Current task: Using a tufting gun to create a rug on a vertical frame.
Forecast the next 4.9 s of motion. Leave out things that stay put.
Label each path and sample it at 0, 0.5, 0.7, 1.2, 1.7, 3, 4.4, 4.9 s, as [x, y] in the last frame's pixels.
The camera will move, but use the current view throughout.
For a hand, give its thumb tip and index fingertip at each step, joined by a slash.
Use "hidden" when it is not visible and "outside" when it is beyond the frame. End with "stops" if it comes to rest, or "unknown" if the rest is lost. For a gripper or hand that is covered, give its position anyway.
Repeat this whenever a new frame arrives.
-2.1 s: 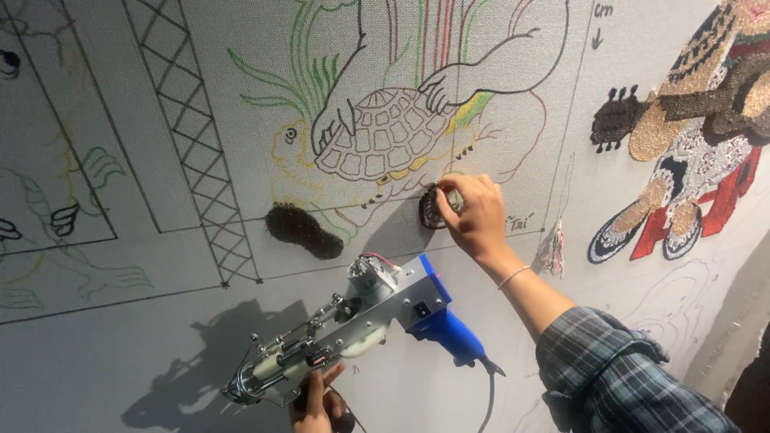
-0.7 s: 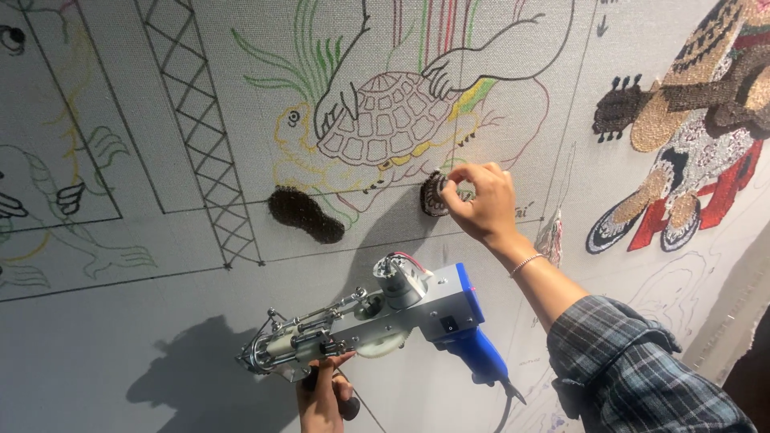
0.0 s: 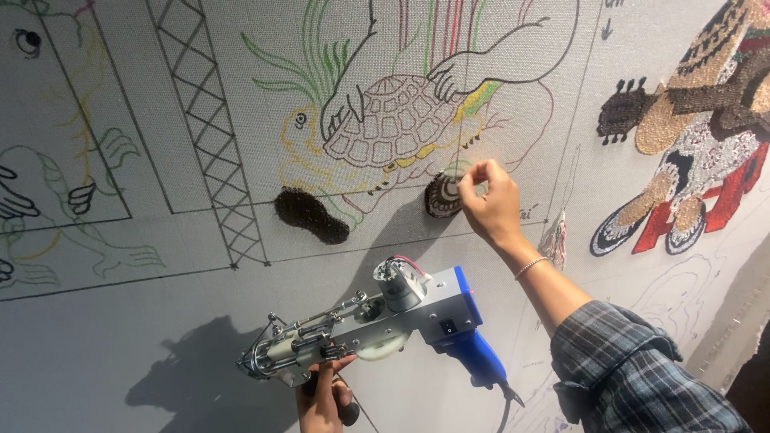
silver and blue tufting gun: [383, 330] [387, 333] [384, 331] [386, 332] [392, 335] [480, 358] [332, 341] [205, 347]
dark yarn strand: [367, 419] [367, 419] [367, 419] [367, 419] [367, 419] [367, 419] outside outside
left hand: [327, 352]/[345, 361] [329, 351]/[348, 363] [327, 354]/[348, 363] [327, 354]/[349, 366] [332, 358]/[351, 366] [384, 353]/[390, 352] [273, 415]/[288, 408] outside/[176, 428]
right hand: [466, 173]/[472, 173] [450, 175]/[454, 173] [464, 175]/[466, 174] [437, 207]/[433, 186] [431, 219]/[426, 179] [523, 416]/[509, 398] outside [674, 399]/[658, 402]

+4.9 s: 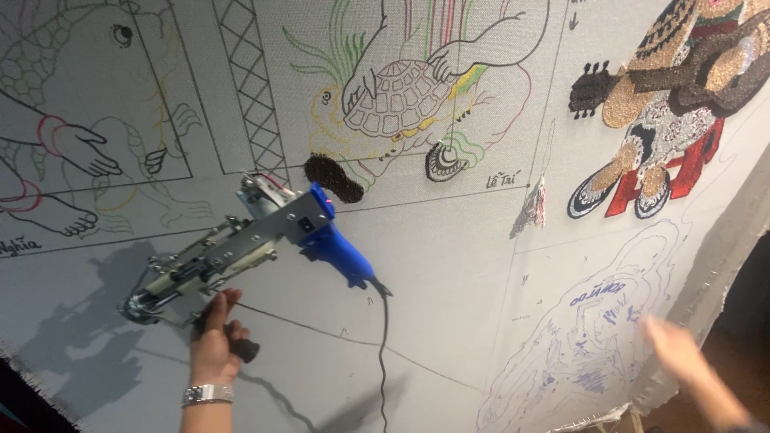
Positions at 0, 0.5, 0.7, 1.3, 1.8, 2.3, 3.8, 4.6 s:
silver and blue tufting gun: [249, 243] [343, 231] [371, 225] [432, 233] [457, 233] [485, 215] [483, 206] [466, 190]
dark yarn strand: [361, 343] [346, 353] [353, 182] stops
left hand: [222, 297]/[232, 296] [292, 266]/[302, 265] [320, 256]/[328, 255] [368, 245]/[374, 253] [393, 230]/[397, 239] [419, 207]/[420, 216] [421, 193]/[400, 205] [407, 185]/[391, 190]
right hand: [646, 313]/[636, 320] [548, 236]/[530, 216] [479, 256]/[463, 233] [456, 263]/[449, 272] [485, 267]/[474, 277] [488, 269]/[476, 270] [484, 254]/[469, 247] [448, 218]/[439, 212]

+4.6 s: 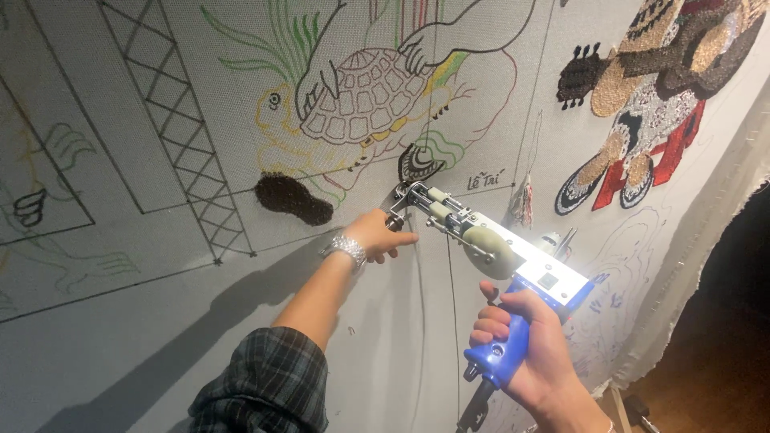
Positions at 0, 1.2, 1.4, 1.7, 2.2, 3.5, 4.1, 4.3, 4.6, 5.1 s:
left hand: [417, 240]/[393, 246] [388, 218]/[388, 221] [390, 217]/[388, 221] [390, 217]/[389, 220] [390, 216]/[390, 220] [395, 219]/[394, 220] stops
right hand: [505, 298]/[487, 287] [507, 295]/[492, 288] [508, 296]/[497, 292] [508, 297]/[496, 292] [510, 298]/[492, 290] [512, 298]/[495, 291] [512, 303]/[496, 296] [511, 302]/[497, 297] [511, 303]/[498, 298] [512, 302]/[493, 294]

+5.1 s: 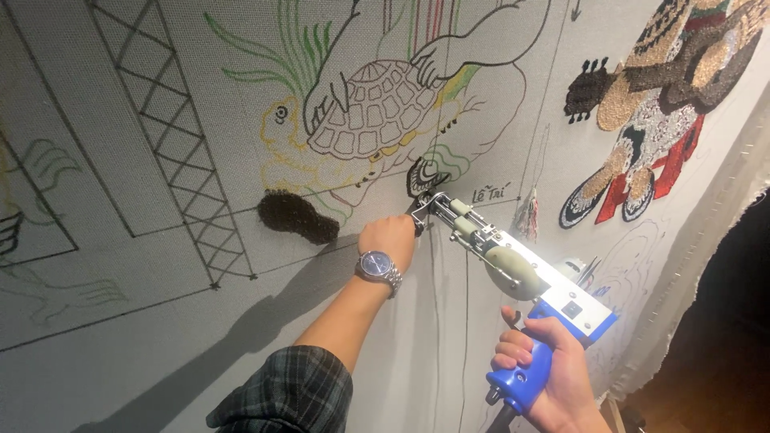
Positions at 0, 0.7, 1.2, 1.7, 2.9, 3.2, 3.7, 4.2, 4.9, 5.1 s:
silver and blue tufting gun: [525, 269] [529, 265] [530, 265] [531, 265] [532, 265] [533, 264] [534, 261] [535, 258] [538, 255] [540, 251]
left hand: [401, 234]/[400, 236] [401, 235]/[401, 235] [403, 231]/[402, 233] [403, 232]/[403, 234] [404, 229]/[404, 231] [405, 228]/[404, 231] [407, 226]/[406, 229] [409, 228]/[407, 226] [413, 226]/[411, 224] [416, 225]/[411, 222]
right hand: [529, 323]/[507, 315] [529, 324]/[513, 317] [529, 325]/[511, 316] [530, 325]/[515, 319] [529, 327]/[512, 319] [530, 327]/[509, 315] [531, 325]/[516, 319] [535, 323]/[516, 314] [538, 321]/[522, 314] [537, 318]/[524, 313]

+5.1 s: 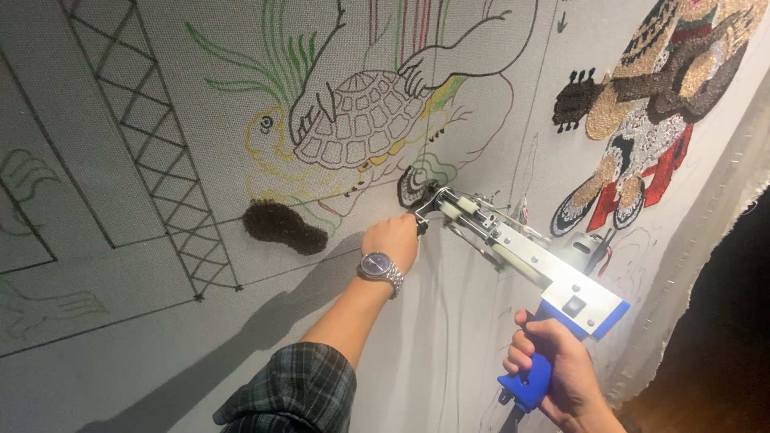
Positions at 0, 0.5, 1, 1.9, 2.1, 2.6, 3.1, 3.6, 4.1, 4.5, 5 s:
silver and blue tufting gun: [532, 259] [534, 256] [536, 258] [540, 265] [567, 282] [592, 309] [434, 327] [376, 341] [368, 346] [364, 349] [365, 352]
left hand: [409, 234]/[405, 231] [409, 234]/[405, 231] [413, 237]/[407, 231] [423, 249]/[412, 240] [459, 262]/[444, 256] [501, 294]/[499, 298] [381, 374]/[376, 373] [332, 403]/[330, 398] [332, 403]/[333, 396] [328, 404]/[336, 402] [327, 411]/[336, 405]
right hand: [532, 324]/[519, 320] [534, 322]/[519, 316] [537, 325]/[521, 317] [547, 336]/[525, 322] [580, 357]/[550, 334] [631, 376]/[612, 342] [551, 255]/[507, 253] [481, 237]/[490, 198] stops

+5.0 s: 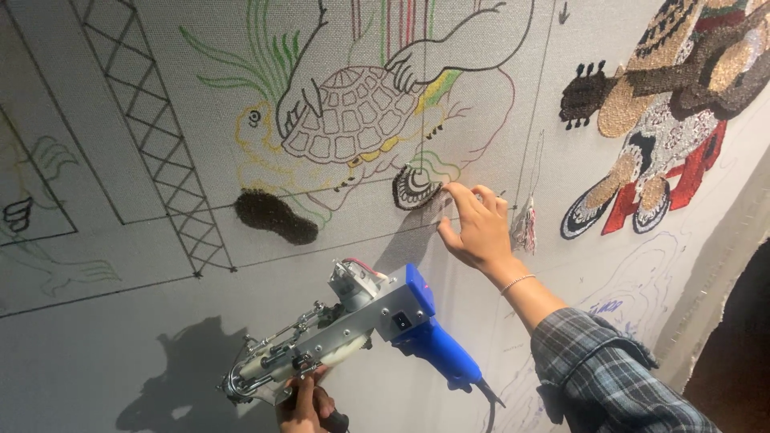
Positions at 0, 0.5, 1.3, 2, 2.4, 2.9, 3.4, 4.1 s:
silver and blue tufting gun: [351, 330] [350, 334] [358, 339] [359, 343] [358, 341] [357, 341] [359, 345] [364, 354]
right hand: [442, 224]/[446, 185] [440, 231]/[443, 188] [436, 231]/[434, 197] [429, 209]/[434, 209] [430, 211]/[437, 213] [424, 212]/[433, 209] [431, 206]/[434, 205] [426, 218]/[431, 214]

